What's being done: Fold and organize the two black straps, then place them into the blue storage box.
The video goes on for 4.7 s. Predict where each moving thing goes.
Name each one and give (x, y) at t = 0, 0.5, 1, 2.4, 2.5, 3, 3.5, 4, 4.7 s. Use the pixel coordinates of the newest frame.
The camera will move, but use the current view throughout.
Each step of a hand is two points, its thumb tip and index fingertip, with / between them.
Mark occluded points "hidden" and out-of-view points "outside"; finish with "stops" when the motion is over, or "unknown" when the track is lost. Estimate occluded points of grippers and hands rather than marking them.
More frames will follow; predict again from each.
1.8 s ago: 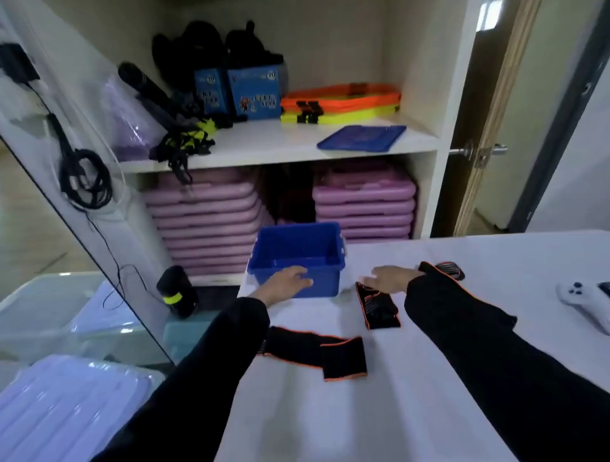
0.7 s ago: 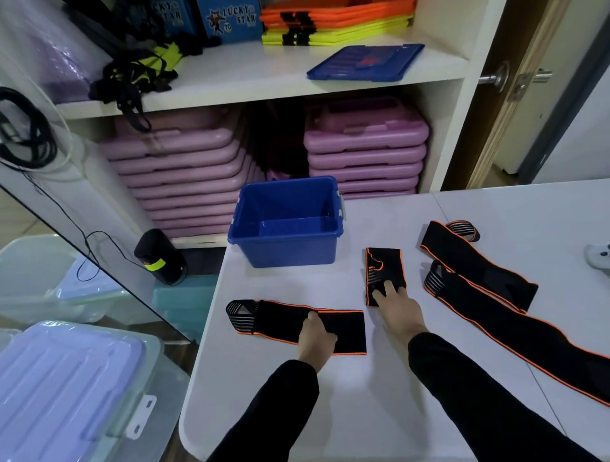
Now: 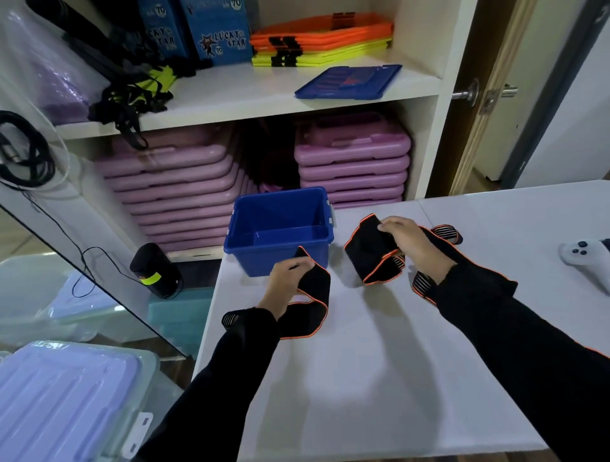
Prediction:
black strap with orange trim: (313, 305) (309, 313) (328, 257) (359, 284) (360, 283) (356, 245) (363, 201) (368, 202) (345, 244)
black strap with orange trim: (373, 251) (352, 277) (391, 251) (361, 272) (363, 271) (357, 237) (362, 193) (366, 194) (346, 239)
left hand: (313, 264)/(320, 265) (341, 245)/(344, 252) (304, 233)/(296, 206) (321, 185)/(337, 186) (339, 188)/(330, 179) (329, 142)/(314, 133) (364, 191)/(363, 181) (372, 258)/(369, 242) (332, 145)/(322, 118)
right hand: (378, 225)/(376, 229) (353, 210)/(344, 212) (396, 206)/(386, 206) (356, 195)/(361, 151) (353, 194)/(357, 141) (343, 170)/(332, 151) (363, 96)/(363, 71) (371, 79)/(369, 48) (345, 162)/(333, 138)

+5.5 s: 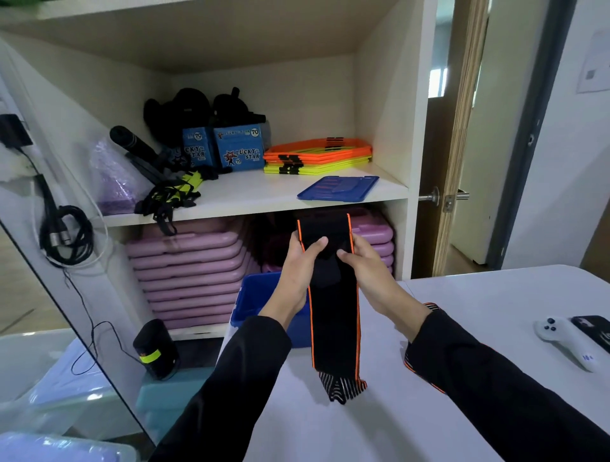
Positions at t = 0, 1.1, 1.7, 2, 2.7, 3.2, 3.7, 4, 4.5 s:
black strap with orange trim: (334, 307) (353, 322) (355, 314) (359, 306) (355, 302) (358, 295) (354, 288) (347, 301) (342, 293)
black strap with orange trim: (335, 305) (354, 320) (356, 312) (361, 304) (356, 300) (359, 293) (355, 286) (348, 299) (343, 291)
left hand: (326, 239)/(319, 224) (319, 228)/(347, 237) (349, 245)/(331, 229) (348, 257)/(331, 229) (344, 260)/(327, 218) (341, 256)/(350, 246) (338, 249)/(341, 237) (336, 252)/(332, 235) (331, 257)/(341, 244)
right hand: (338, 250)/(330, 232) (364, 252)/(347, 239) (356, 230)/(359, 224) (361, 229)/(363, 214) (355, 234)/(358, 212) (357, 242)/(359, 208) (350, 249)/(350, 225) (347, 253)/(346, 228) (345, 254)/(343, 250)

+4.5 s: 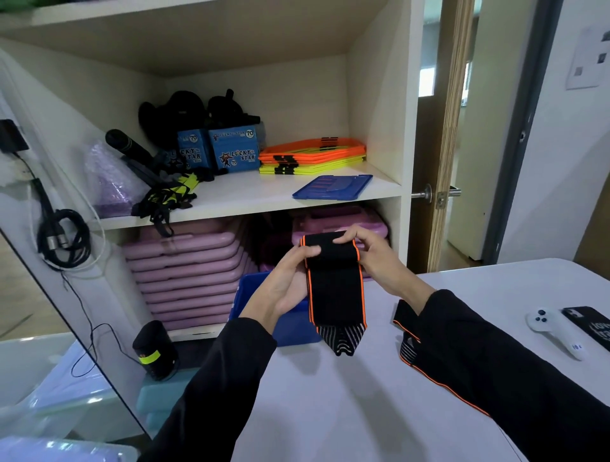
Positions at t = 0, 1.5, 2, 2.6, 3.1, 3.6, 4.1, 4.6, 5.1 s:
black strap with orange trim: (335, 288) (343, 275) (337, 271) (335, 266) (335, 267) (339, 269) (336, 262) (316, 285) (282, 279)
black strap with orange trim: (336, 286) (344, 273) (338, 269) (336, 265) (336, 265) (340, 268) (337, 262) (317, 285) (283, 279)
left hand: (324, 252)/(334, 240) (337, 263)/(343, 252) (334, 265)/(337, 251) (333, 270)/(326, 242) (334, 272)/(327, 247) (325, 247)/(338, 264) (330, 263)/(332, 253) (313, 288)/(308, 273) (270, 270)/(273, 273)
right hand: (338, 250)/(336, 246) (349, 263)/(344, 243) (357, 252)/(338, 248) (343, 268)/(338, 242) (347, 272)/(342, 248) (353, 274)/(350, 261) (354, 245)/(338, 251) (326, 277)/(323, 278) (291, 277)/(292, 271)

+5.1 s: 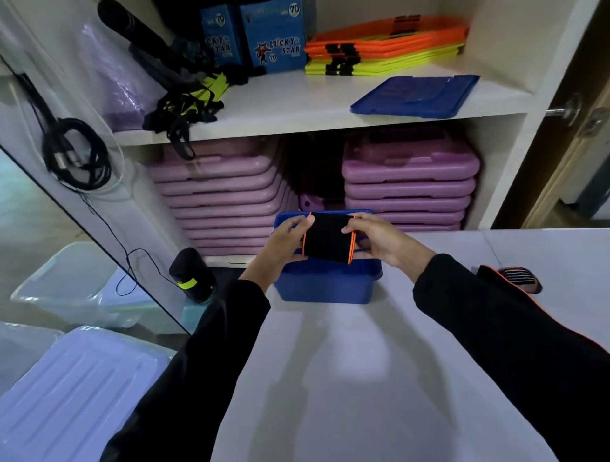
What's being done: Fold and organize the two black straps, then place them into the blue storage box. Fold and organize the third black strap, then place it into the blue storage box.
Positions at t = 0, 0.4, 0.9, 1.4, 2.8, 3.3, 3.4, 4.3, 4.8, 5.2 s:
black strap with orange trim: (329, 238) (311, 242) (301, 266) stops
black strap with orange trim: (330, 238) (311, 242) (302, 266) stops
black strap with orange trim: hidden hidden hidden hidden hidden hidden hidden (588, 421) (551, 389) (531, 371)
blue storage box: (326, 265) (323, 257) (328, 255) (327, 256) (326, 253) (323, 255) (318, 253) stops
left hand: (312, 220)/(316, 223) (270, 239)/(273, 238) (268, 243)/(271, 236) (265, 247)/(269, 242) (270, 244)/(268, 236) (281, 251)/(273, 236) (311, 243)/(302, 225) (488, 332)/(495, 334) (545, 364)/(554, 337) (515, 330)/(518, 331)
right hand: (341, 232)/(343, 225) (322, 240)/(322, 231) (314, 261)/(308, 254) (313, 278)/(309, 268) (364, 235)/(363, 227) (382, 245)/(384, 233) (414, 250)/(416, 240) (584, 398)/outside (559, 359)/(555, 356) (562, 370)/(574, 372)

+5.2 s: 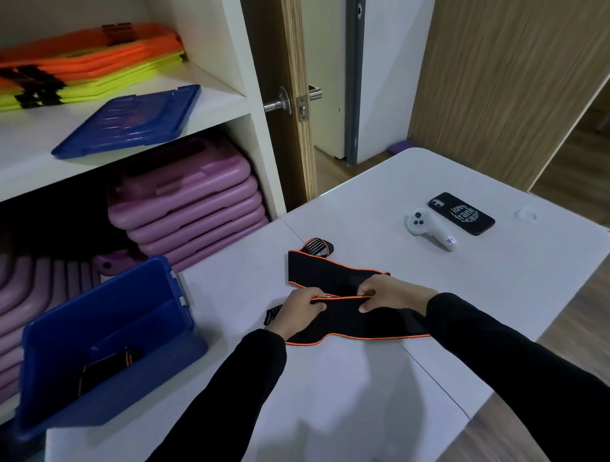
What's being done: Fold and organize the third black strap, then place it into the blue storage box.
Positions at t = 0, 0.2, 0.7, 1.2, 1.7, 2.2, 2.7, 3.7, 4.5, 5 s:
black strap with orange trim: (351, 318) (335, 307) (312, 319) (306, 302) (297, 300) (293, 301) (259, 288) (202, 290) (224, 274) (222, 224)
black strap with orange trim: (329, 273) (329, 273) (329, 273) (329, 273) (347, 281) (343, 281) (310, 243) (253, 250) (240, 257) (231, 215)
left hand: (323, 300)/(327, 297) (301, 301)/(304, 300) (333, 291)/(331, 276) (312, 277)/(315, 268) (299, 274)/(304, 267) (292, 274)/(296, 270) (235, 242)/(238, 235) (166, 202)/(166, 183) (146, 152)/(140, 152) (238, 221)/(235, 215)
right hand: (361, 310)/(367, 307) (370, 291)/(372, 290) (316, 280)/(315, 277) (320, 258)/(319, 260) (370, 274)/(381, 272) (367, 279)/(380, 279) (316, 202)/(319, 205) (187, 177)/(185, 179) (174, 134)/(196, 115) (198, 114)/(194, 110)

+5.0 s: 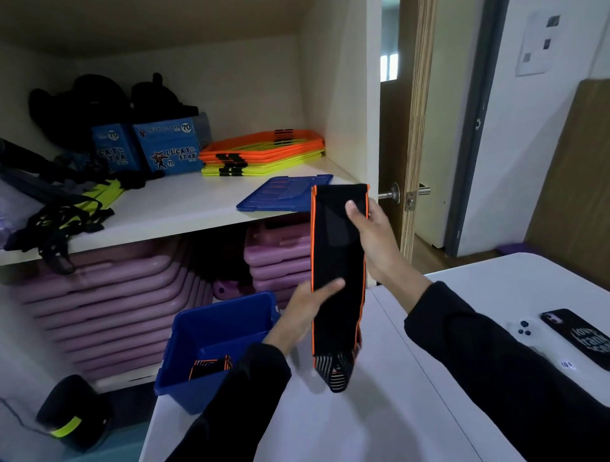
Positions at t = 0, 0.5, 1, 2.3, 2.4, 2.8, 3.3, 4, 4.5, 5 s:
black strap with orange trim: (337, 276) (342, 285) (338, 290) (326, 278) (328, 285) (335, 310) (329, 298) (321, 290) (340, 299) (333, 306)
black strap with orange trim: (338, 272) (343, 282) (339, 287) (327, 276) (328, 283) (335, 308) (329, 296) (321, 288) (340, 297) (333, 304)
left hand: (350, 277)/(345, 273) (353, 315)/(350, 310) (351, 321)/(347, 315) (316, 236)/(315, 217) (315, 236)/(316, 215) (313, 235)/(320, 227) (321, 236)/(323, 223) (316, 233)/(310, 215) (327, 246)/(324, 233) (327, 257)/(323, 238)
right hand: (345, 203)/(341, 198) (348, 196)/(344, 193) (342, 205)/(338, 202) (335, 239)/(322, 219) (338, 240)/(324, 219) (339, 234)/(325, 228) (345, 231)/(324, 219) (330, 243)/(325, 225) (340, 249)/(338, 222) (343, 253)/(340, 230)

